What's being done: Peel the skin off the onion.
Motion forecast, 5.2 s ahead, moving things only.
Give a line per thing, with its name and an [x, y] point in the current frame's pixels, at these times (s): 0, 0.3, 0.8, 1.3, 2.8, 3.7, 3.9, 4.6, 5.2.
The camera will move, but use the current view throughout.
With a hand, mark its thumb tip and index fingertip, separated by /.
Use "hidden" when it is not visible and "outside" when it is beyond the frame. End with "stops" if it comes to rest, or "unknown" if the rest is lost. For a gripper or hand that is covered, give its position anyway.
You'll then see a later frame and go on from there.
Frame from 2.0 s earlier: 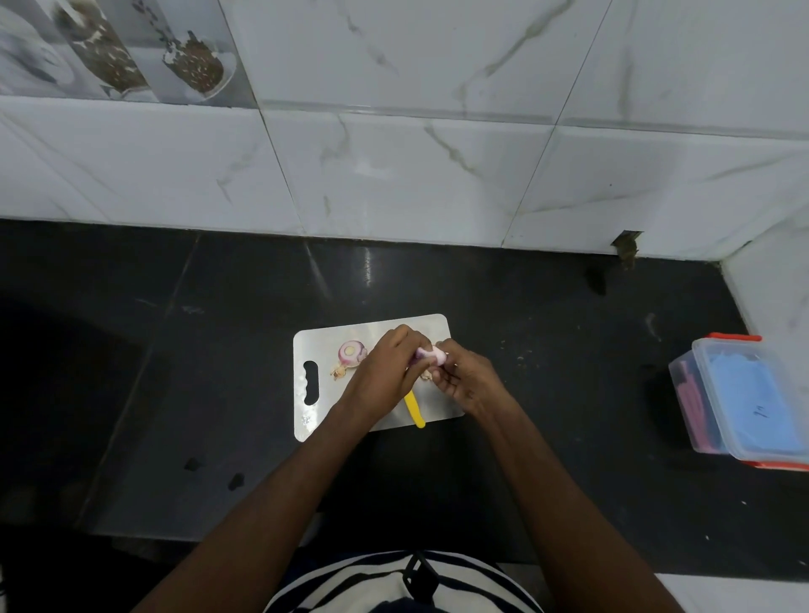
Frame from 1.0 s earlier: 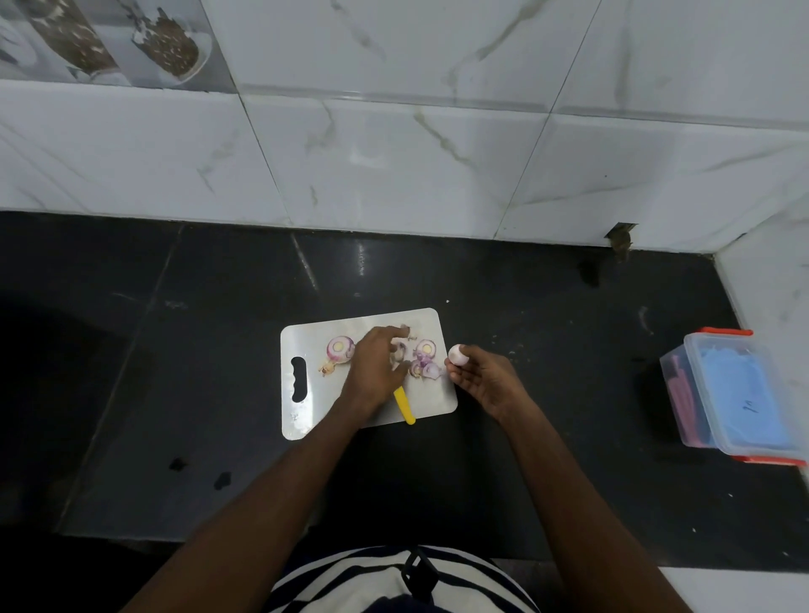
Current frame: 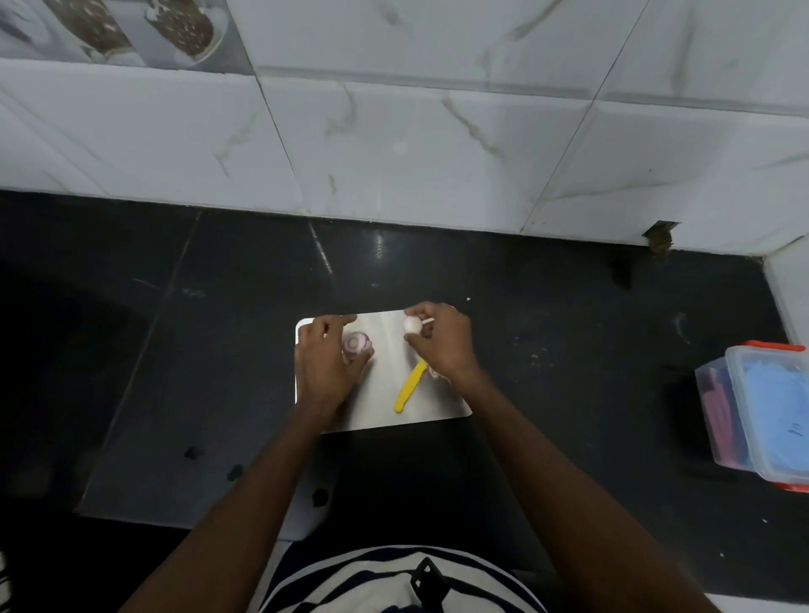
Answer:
small pale onion: [413, 325] [379, 332] [376, 331] [376, 331] [376, 331] [376, 331] [376, 331] hidden hidden
larger purple onion: [356, 343] [357, 345] [389, 365] [407, 375] [433, 364] [451, 357] [456, 351] [476, 345] [383, 339]
left hand: [368, 348]/[352, 321] [372, 359]/[351, 335] [391, 382]/[389, 339] [409, 391]/[406, 359] [414, 358]/[414, 355] [426, 359]/[434, 354] [423, 354]/[431, 344] [449, 332]/[453, 317] [372, 345]/[378, 332]
right hand: [408, 341]/[408, 319] [382, 343]/[377, 326] [385, 357]/[382, 358] [414, 372]/[408, 372] [428, 372]/[426, 365] [458, 358]/[451, 364] [462, 355]/[457, 361] [475, 351]/[482, 357] [416, 362]/[420, 359]

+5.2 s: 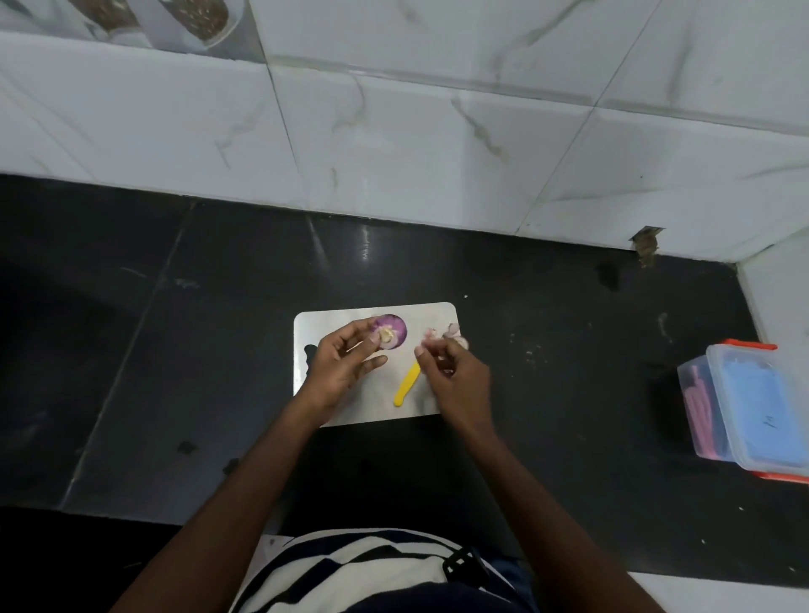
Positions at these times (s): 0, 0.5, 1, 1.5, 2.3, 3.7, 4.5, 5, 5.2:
larger purple onion: [388, 331] [372, 332] [379, 335] [396, 335] [402, 328] [374, 334] [405, 351] [412, 355] [409, 359]
yellow-handled knife: [416, 368] [409, 356] [434, 343] [412, 354] [424, 337] [440, 370] [404, 395] stops
left hand: [377, 337]/[382, 325] [362, 334]/[369, 321] [389, 353]/[377, 310] [408, 339]/[398, 306] [400, 333]/[409, 311] [374, 339]/[378, 319] [397, 360]/[396, 343] [398, 360]/[400, 352] [402, 369]/[398, 360]
right hand: [420, 354]/[423, 351] [404, 375]/[424, 350] [438, 372]/[425, 361] [426, 353]/[416, 369] [427, 330]/[419, 361] [436, 370]/[438, 375] [418, 353]/[411, 343] [416, 354]/[417, 336] [409, 362]/[410, 342]

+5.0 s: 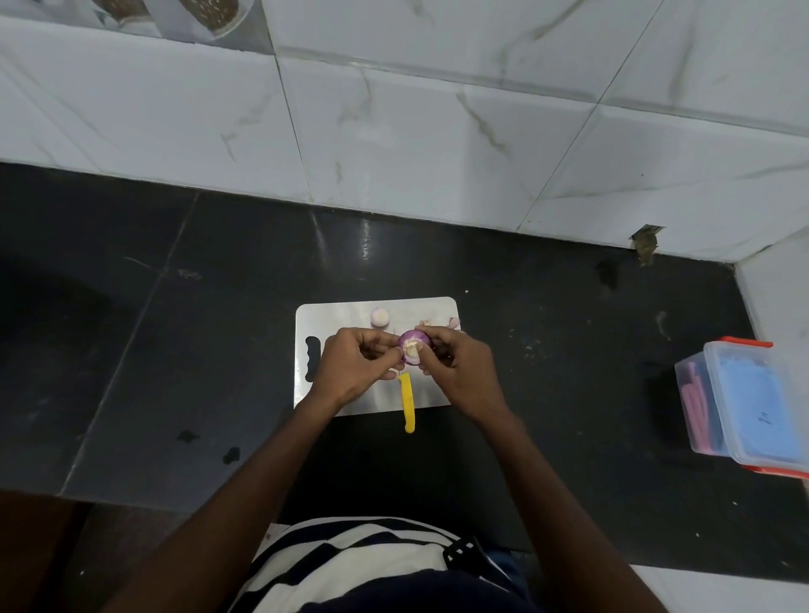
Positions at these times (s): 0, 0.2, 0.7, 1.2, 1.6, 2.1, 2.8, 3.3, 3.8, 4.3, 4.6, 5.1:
larger purple onion: [413, 346] [410, 351] [410, 350] [410, 345] [418, 347] [422, 354] [419, 353] [424, 355] [428, 351] [432, 346] [424, 348] [420, 343]
left hand: [400, 352]/[402, 343] [403, 360]/[399, 351] [409, 357]/[400, 356] [412, 348]/[398, 346] [395, 348]/[394, 353] [408, 354]/[411, 339] [426, 363]/[413, 352] [440, 368]/[422, 354] [423, 361]/[413, 353] [442, 360]/[423, 337] [428, 361]/[412, 344] [380, 354]/[384, 365]
right hand: [418, 345]/[419, 328] [411, 353]/[411, 334] [413, 353]/[411, 334] [417, 349]/[414, 330] [428, 347]/[418, 335] [424, 349]/[420, 341] [425, 345]/[424, 343] [427, 343]/[426, 351] [432, 343]/[424, 349] [432, 342]/[430, 340] [427, 346]/[424, 342] [420, 345]/[417, 344]

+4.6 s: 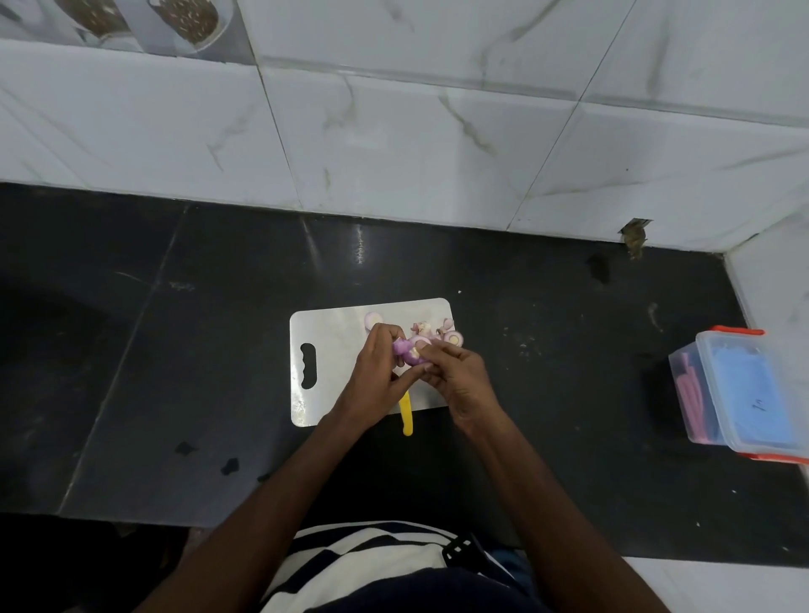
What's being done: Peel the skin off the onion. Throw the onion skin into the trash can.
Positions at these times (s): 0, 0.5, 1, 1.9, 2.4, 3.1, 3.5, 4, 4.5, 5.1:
larger purple onion: [418, 350] [415, 345] [365, 323] [349, 335] stops
bunch of onion skins: [444, 335] [444, 335] [444, 335] [444, 335] [444, 335] [444, 334] [428, 335] [444, 355] [484, 368] [495, 363]
left hand: [423, 363]/[406, 347] [375, 358]/[379, 368] [357, 367]/[355, 386] [425, 338]/[429, 322] [419, 366]/[399, 311] [412, 366]/[406, 326] [407, 346]/[405, 344] [390, 348]/[394, 333] [450, 395]/[419, 362] [402, 368]/[411, 354]
right hand: [421, 348]/[418, 345] [414, 348]/[411, 347] [351, 343]/[358, 310] [475, 342]/[466, 326] [462, 354]/[467, 313] [439, 376]/[433, 310] [420, 348]/[422, 336] [438, 338]/[436, 337] [477, 353]/[466, 350] [483, 327]/[482, 344]

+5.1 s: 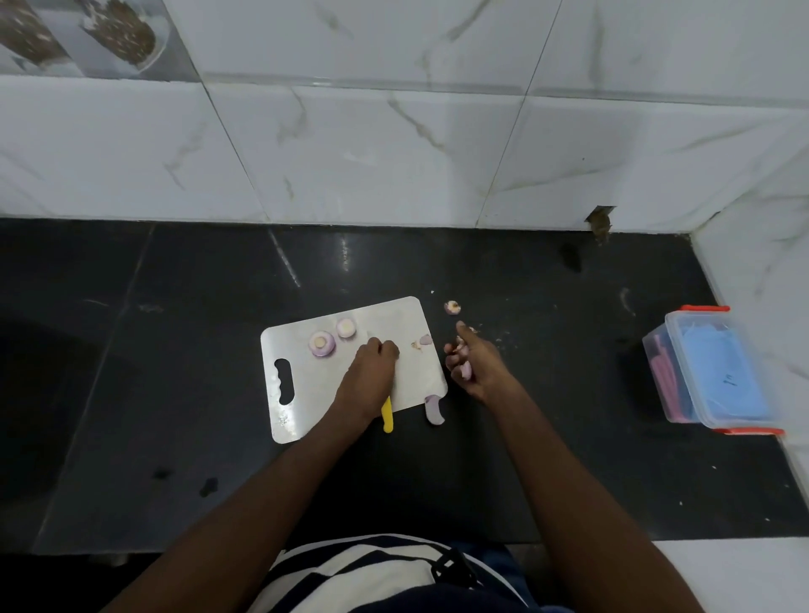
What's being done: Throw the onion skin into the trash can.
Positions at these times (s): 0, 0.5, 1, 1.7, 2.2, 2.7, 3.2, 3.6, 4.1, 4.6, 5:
bunch of onion skins: [461, 360] [454, 306] [462, 320] [455, 336] [451, 337] [453, 357] [475, 400] [416, 405] [437, 423] [458, 461] [461, 523]
left hand: [379, 373]/[387, 358] [425, 331]/[406, 329] [412, 328]/[402, 342] [435, 340]/[416, 334] [422, 342]/[416, 340] [416, 359]/[410, 362] [442, 404]/[428, 392] [411, 395]/[403, 405] [430, 416]/[418, 425] [453, 442]/[435, 453] [446, 503]/[457, 514]
right hand: [455, 325]/[455, 342] [443, 314]/[459, 305] [456, 322]/[461, 326] [447, 338]/[448, 330] [447, 339]/[454, 337] [451, 353]/[455, 355] [476, 364]/[468, 371] [447, 351]/[448, 346] [464, 402]/[463, 395] [473, 515]/[476, 491] [488, 546]/[490, 538]

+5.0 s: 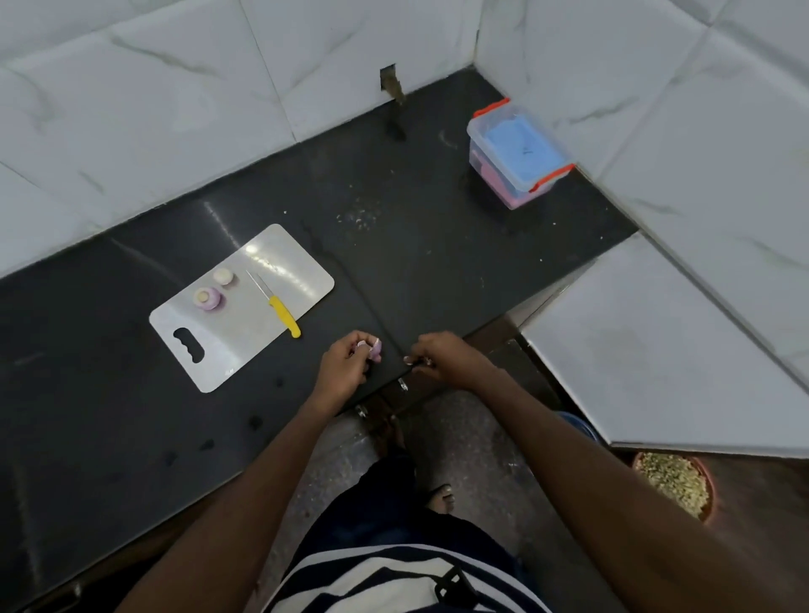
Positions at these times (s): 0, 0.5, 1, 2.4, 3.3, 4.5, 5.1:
yellow-handled knife: [274, 301] [274, 301] [274, 301] [274, 301] [274, 301] [331, 241] [332, 240]
bunch of onion skins: [372, 351] [486, 399] [605, 467] hidden hidden hidden hidden
left hand: [365, 352]/[377, 355] [467, 357]/[472, 379] [599, 422]/[627, 451] [709, 439]/[693, 444] [492, 300]/[490, 271] [240, 319]/[192, 301] [217, 287]/[198, 280]
right hand: [418, 368]/[418, 362] [515, 381]/[519, 391] [631, 479]/[610, 460] [664, 451]/[667, 456] [509, 295]/[516, 278] [336, 253]/[338, 250] [233, 282]/[223, 269]

